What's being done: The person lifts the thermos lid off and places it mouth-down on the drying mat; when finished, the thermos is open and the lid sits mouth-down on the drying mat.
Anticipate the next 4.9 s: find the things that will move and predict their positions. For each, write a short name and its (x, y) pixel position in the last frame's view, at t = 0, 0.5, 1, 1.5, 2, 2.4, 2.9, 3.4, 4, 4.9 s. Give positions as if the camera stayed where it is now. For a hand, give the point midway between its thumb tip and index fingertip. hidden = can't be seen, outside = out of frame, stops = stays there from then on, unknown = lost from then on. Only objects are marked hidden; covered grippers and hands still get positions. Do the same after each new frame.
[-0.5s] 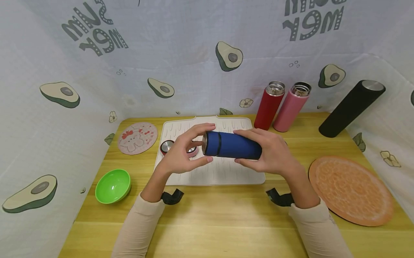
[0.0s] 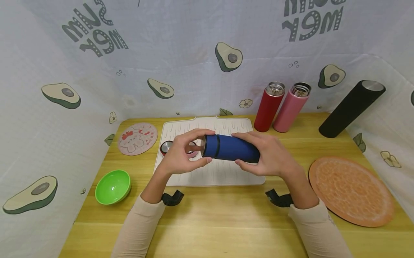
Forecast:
blue thermos body: (243, 150) (243, 147) (246, 147) (245, 147) (243, 144) (244, 139) (266, 123) (292, 114) (317, 110) (313, 109)
blue thermos lid: (210, 146) (208, 143) (211, 142) (211, 143) (206, 140) (201, 135) (204, 136) (209, 140) (211, 145) (213, 148)
left hand: (220, 147) (217, 138) (220, 146) (219, 141) (214, 136) (210, 131) (212, 136) (220, 140) (221, 145) (223, 147)
right hand: (243, 150) (242, 149) (245, 147) (244, 148) (244, 147) (250, 142) (272, 125) (300, 110) (335, 104) (328, 101)

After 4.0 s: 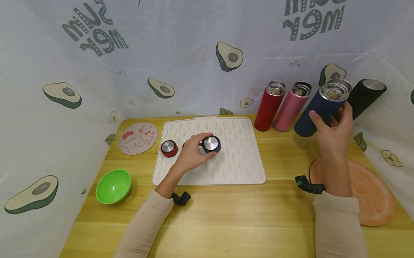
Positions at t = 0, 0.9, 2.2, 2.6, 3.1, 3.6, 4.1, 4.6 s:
black thermos body: (356, 105) (356, 105) (356, 105) (356, 105) (346, 113) (332, 121) (295, 122) (260, 132)
black thermos lid: (372, 88) (372, 88) (372, 88) (372, 88) (370, 90) (345, 93) (301, 97) (250, 111)
left hand: (222, 144) (223, 146) (224, 148) (227, 150) (231, 154) (230, 148) (222, 135) (223, 133)
right hand: (336, 104) (329, 100) (347, 108) (365, 105) (366, 102) (350, 109) (312, 110) (270, 122)

